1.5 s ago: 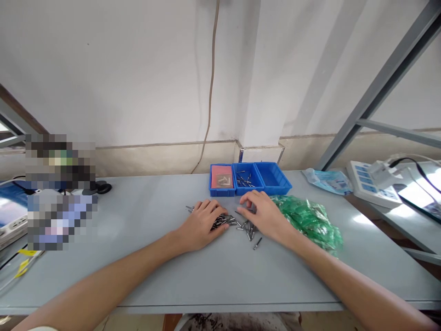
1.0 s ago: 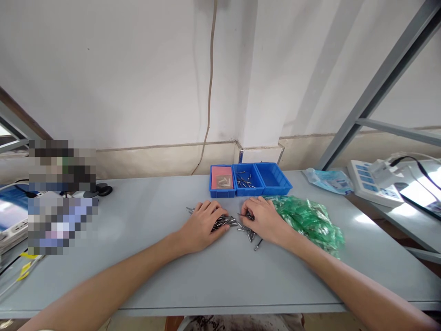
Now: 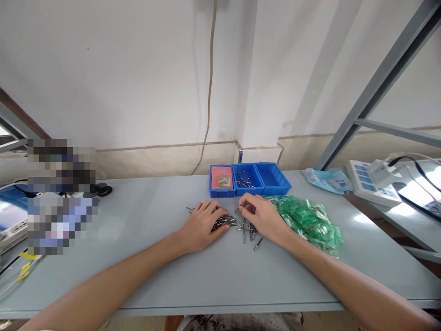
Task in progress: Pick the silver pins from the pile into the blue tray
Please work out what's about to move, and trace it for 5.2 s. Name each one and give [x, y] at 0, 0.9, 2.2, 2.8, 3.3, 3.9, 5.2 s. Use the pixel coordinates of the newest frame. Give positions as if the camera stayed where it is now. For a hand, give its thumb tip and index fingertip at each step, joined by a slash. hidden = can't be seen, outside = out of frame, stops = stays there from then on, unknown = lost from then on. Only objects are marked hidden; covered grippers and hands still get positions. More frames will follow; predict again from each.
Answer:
silver metal pin: [240, 208] [241, 208] [237, 208] [237, 207] [239, 199] [242, 195] [246, 189]
right hand: [243, 208]/[242, 210] [245, 207]/[244, 210] [245, 207]/[244, 210] [246, 207]/[244, 210] [247, 199]/[249, 208] [247, 197]/[251, 202] [247, 193]/[250, 194]

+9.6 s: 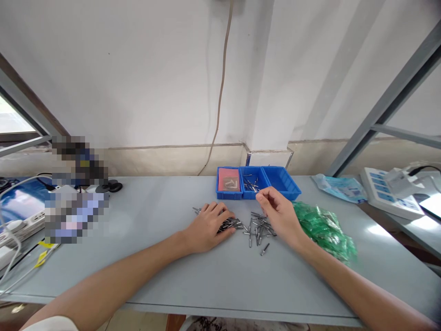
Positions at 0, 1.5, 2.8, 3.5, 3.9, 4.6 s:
right hand: [258, 194]/[259, 203] [246, 213]/[253, 215] [257, 198]/[252, 204] [257, 193]/[253, 196] [254, 198]/[251, 193] [257, 193]/[251, 194]

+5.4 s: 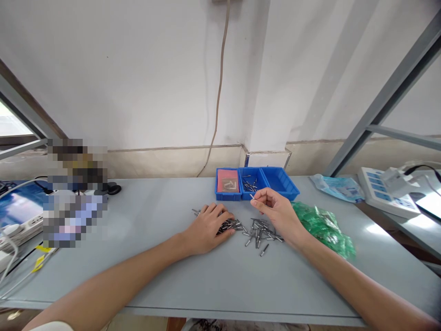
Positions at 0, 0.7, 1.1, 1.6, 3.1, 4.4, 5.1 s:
silver metal pin: [252, 197] [257, 189] [256, 189] [256, 191] [260, 189] [251, 195] [254, 191]
right hand: [251, 199]/[256, 201] [260, 190]/[255, 195] [258, 191]/[257, 194] [258, 192]/[259, 195] [261, 191]/[258, 194] [254, 198]/[256, 198] [256, 193]/[255, 199]

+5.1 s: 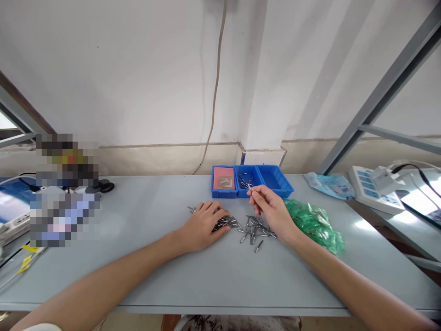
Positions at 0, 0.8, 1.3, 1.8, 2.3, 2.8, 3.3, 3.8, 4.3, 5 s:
silver metal pin: [249, 188] [243, 194] [247, 191] [253, 186] [242, 197] [245, 192] [248, 188] [240, 199] [245, 191] [249, 191]
right hand: [252, 190]/[250, 196] [250, 197]/[249, 197] [251, 193]/[249, 197] [256, 189]/[253, 195] [251, 200]/[246, 201] [250, 195]/[248, 198] [249, 194]/[248, 197] [248, 201]/[246, 205] [249, 193]/[251, 202] [249, 193]/[248, 196]

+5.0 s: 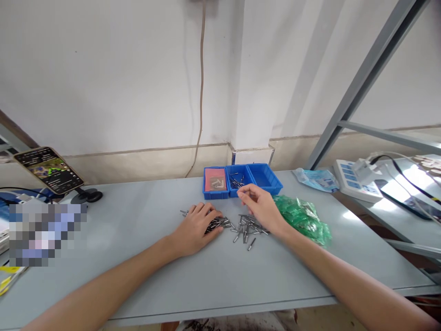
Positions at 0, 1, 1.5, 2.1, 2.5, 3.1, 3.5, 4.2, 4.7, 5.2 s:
silver metal pin: hidden [231, 220] [233, 211] [235, 198] [234, 199] [238, 199] [240, 196] [241, 186] [240, 189] [238, 191]
right hand: [239, 193]/[239, 195] [235, 221]/[238, 222] [235, 210]/[235, 212] [238, 200]/[237, 203] [236, 199]/[237, 199] [238, 192]/[246, 202] [243, 188]/[250, 204] [244, 187]/[243, 195] [242, 188]/[241, 196] [238, 192]/[242, 197]

